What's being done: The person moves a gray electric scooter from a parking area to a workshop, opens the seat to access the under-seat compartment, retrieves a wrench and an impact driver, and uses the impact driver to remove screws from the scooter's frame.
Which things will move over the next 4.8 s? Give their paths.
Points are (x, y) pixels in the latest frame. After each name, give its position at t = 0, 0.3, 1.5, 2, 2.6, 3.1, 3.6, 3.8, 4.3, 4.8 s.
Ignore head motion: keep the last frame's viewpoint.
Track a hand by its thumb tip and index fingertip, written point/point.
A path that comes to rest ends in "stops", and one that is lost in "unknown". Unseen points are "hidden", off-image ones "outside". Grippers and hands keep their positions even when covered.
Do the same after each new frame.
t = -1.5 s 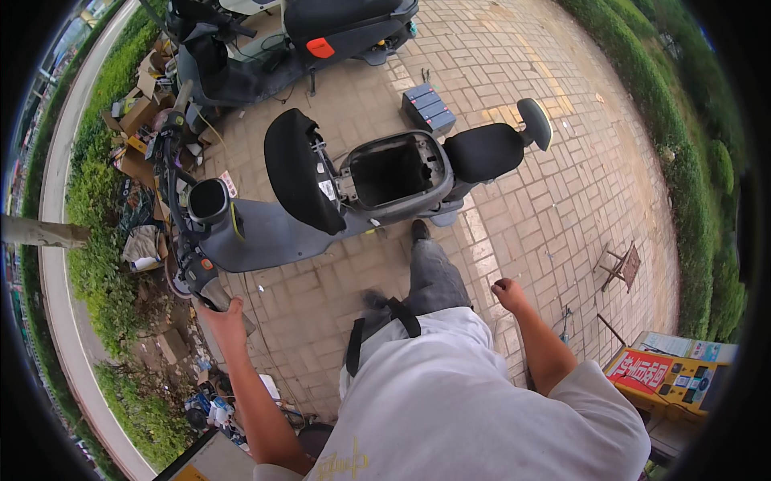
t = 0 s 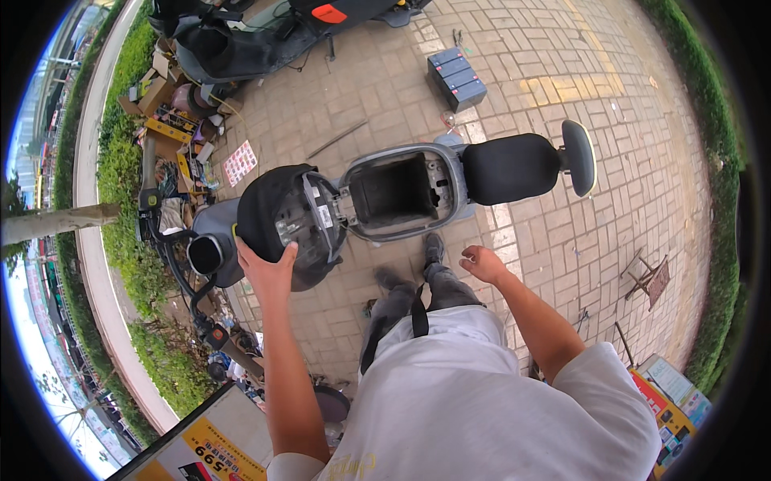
left hand: (286, 250)/(234, 241) (278, 257)/(234, 238) (286, 258)/(237, 237) (283, 258)/(241, 248) (268, 275)/(254, 263) (280, 263)/(264, 251) (360, 251)/(343, 242) (348, 272)/(330, 260) (419, 246)/(407, 229) (388, 298)/(394, 285)
right hand: (462, 263)/(465, 256) (471, 263)/(475, 257) (460, 201)/(470, 197) (442, 214)/(445, 207) (358, 230)/(362, 225) (314, 190)/(314, 189) (342, 201)/(343, 206) (379, 220)/(381, 223) (397, 243)/(388, 257) (405, 276)/(399, 270)

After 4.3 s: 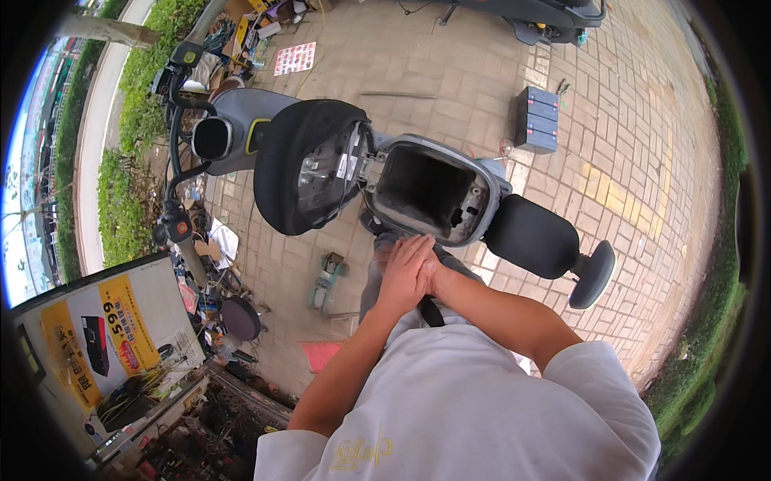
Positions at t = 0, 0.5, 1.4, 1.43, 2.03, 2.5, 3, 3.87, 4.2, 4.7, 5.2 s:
left hand: (422, 261)/(421, 238) (362, 285)/(375, 275) (372, 388)/(381, 385) (364, 388)/(373, 384) (414, 407)/(421, 401) (355, 425)/(363, 419) (275, 456)/(276, 454) (345, 461)/(348, 455) (345, 458)/(356, 450) (352, 464)/(355, 459) (355, 466)/(358, 462)
right hand: (401, 240)/(384, 246) (388, 271)/(385, 261) (446, 274)/(452, 265) (444, 273)/(451, 264) (298, 291)/(301, 282) (308, 303)/(314, 304) (285, 448)/(289, 449) (302, 451)/(303, 447) (303, 448)/(304, 444) (322, 462)/(323, 459) (362, 464)/(359, 461)

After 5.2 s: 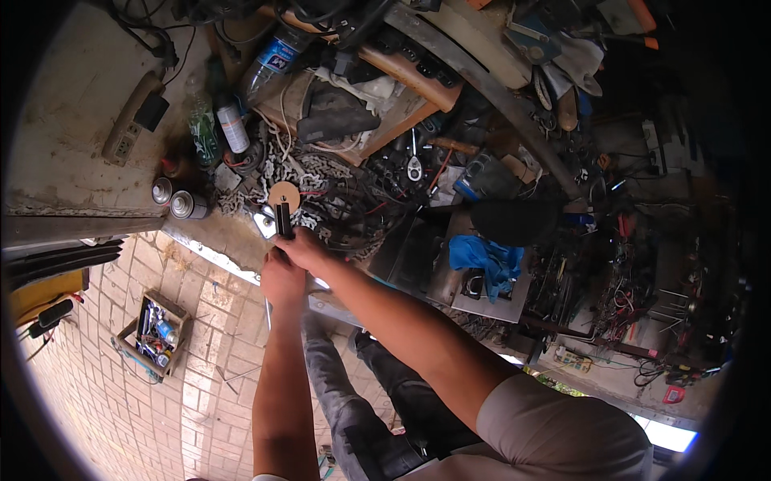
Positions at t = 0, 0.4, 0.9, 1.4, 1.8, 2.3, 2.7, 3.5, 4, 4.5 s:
blue cordless impact driver: (286, 262) (286, 257) (297, 275) (298, 270) (300, 257) (295, 258) (290, 268) (615, 310) hidden hidden
long black socket: (283, 219) (288, 212) (290, 216) (389, 159) hidden hidden hidden hidden hidden hidden
long metal socket wrench bar: hidden hidden hidden hidden hidden (415, 149) (396, 233) (590, 339) (582, 252) (625, 73)
left hand: (292, 249)/(283, 253) (294, 244)/(285, 242) (294, 246)/(285, 246) (300, 241)/(279, 246) (308, 245)/(285, 245) (305, 245)/(285, 245) (290, 236)/(265, 235) (592, 352)/(583, 349) (584, 273)/(580, 281) (640, 107)/(641, 118)
right hand: (274, 237)/(283, 249) (275, 224)/(287, 235) (274, 225)/(285, 234) (376, 159)/(389, 158) (395, 112)/(388, 111) (407, 107)/(399, 113) (412, 257)/(399, 275) (618, 346)/(600, 355) (642, 240)/(638, 248) (645, 121)/(635, 119)

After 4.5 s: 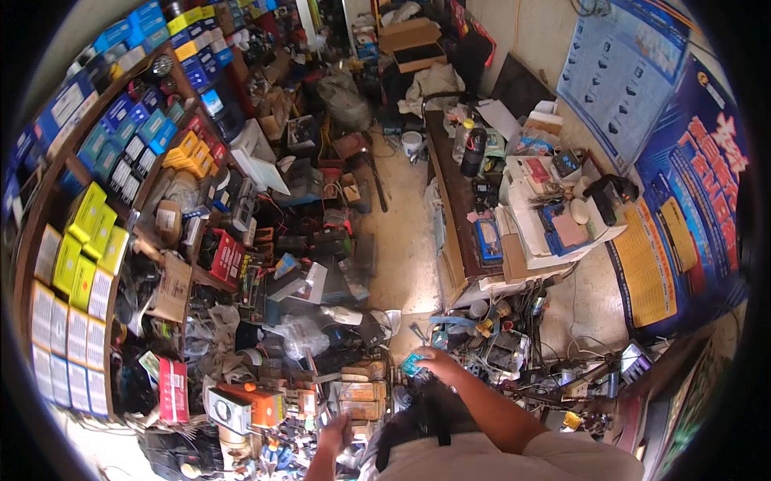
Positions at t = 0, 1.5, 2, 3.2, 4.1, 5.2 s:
long metal socket wrench bar: (323, 397) (444, 88) (459, 84) (453, 68) (442, 101) (415, 109)
left hand: (342, 421)/(346, 429) (384, 86)/(385, 89) (401, 85)/(400, 89) (445, 70)/(450, 68) (413, 90)/(412, 95) (434, 89)/(434, 86)
right hand: (413, 361)/(411, 356) (432, 91)/(429, 92) (451, 85)/(451, 87) (441, 69)/(441, 69) (432, 98)/(431, 103) (405, 102)/(402, 107)

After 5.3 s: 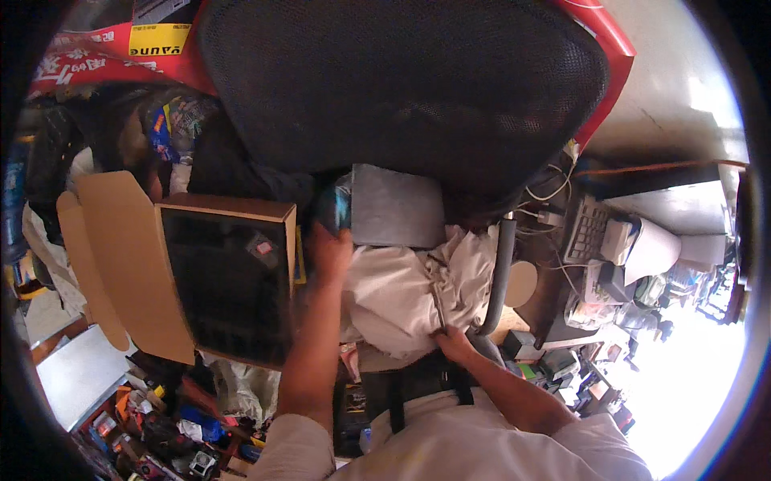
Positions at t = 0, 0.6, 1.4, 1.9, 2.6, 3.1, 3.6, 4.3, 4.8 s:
long metal socket wrench bar: (440, 308) (338, 215) (470, 295) (548, 342) (551, 352) (578, 388) (593, 410) hidden hidden
crumpled beige cloth: (412, 292) (385, 258) (403, 303) (382, 265) (377, 240) (546, 355) hidden hidden hidden
clear plastic bag with blue and black part: (340, 202) (350, 357) (449, 383) (510, 384) (513, 386) (559, 412) (623, 385) (668, 373) (676, 357)
left hand: (343, 229)/(318, 217) (326, 374)/(341, 352) (421, 388)/(433, 375) (373, 290)/(387, 282) (349, 159)/(358, 161) (550, 396)/(546, 377) (620, 390)/(618, 378) (668, 374)/(664, 366) (679, 348)/(678, 348)
right hand: (435, 336)/(435, 336) (345, 241)/(352, 250) (483, 374)/(458, 357) (532, 381)/(511, 358) (528, 394)/(511, 373) (562, 421)/(553, 411) (605, 402)/(601, 396) (664, 381)/(661, 377) (667, 368)/(667, 365)

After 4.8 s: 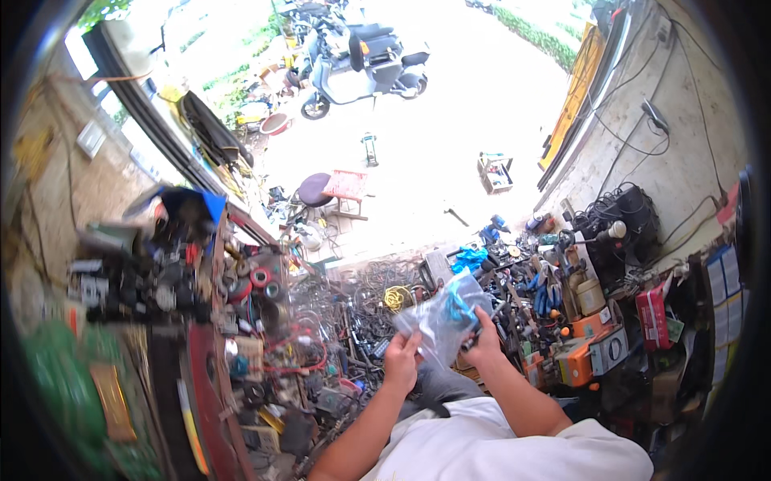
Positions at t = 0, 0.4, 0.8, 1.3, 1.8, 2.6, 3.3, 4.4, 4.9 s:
long metal socket wrench bar: hidden (444, 223) (406, 138) (406, 100) (405, 81) (404, 68) (405, 69) (407, 93) (414, 106)
clear plastic bag with blue and black part: (446, 317) (403, 209) (379, 168) (404, 133) (409, 101) (397, 88) (387, 87) (412, 108) (412, 108)
left hand: (420, 337)/(422, 332) (391, 177)/(394, 184) (384, 141)/(383, 151) (401, 108)/(402, 111) (403, 87)/(403, 89) (392, 76)/(389, 78) (381, 79)/(379, 80) (398, 95)/(398, 100) (404, 107)/(404, 106)
right hand: (481, 304)/(474, 313) (448, 198)/(441, 213) (390, 151)/(396, 158) (397, 110)/(405, 114) (403, 86)/(405, 89) (405, 70)/(407, 71) (405, 69)/(409, 71) (404, 91)/(404, 95) (410, 104)/(407, 104)

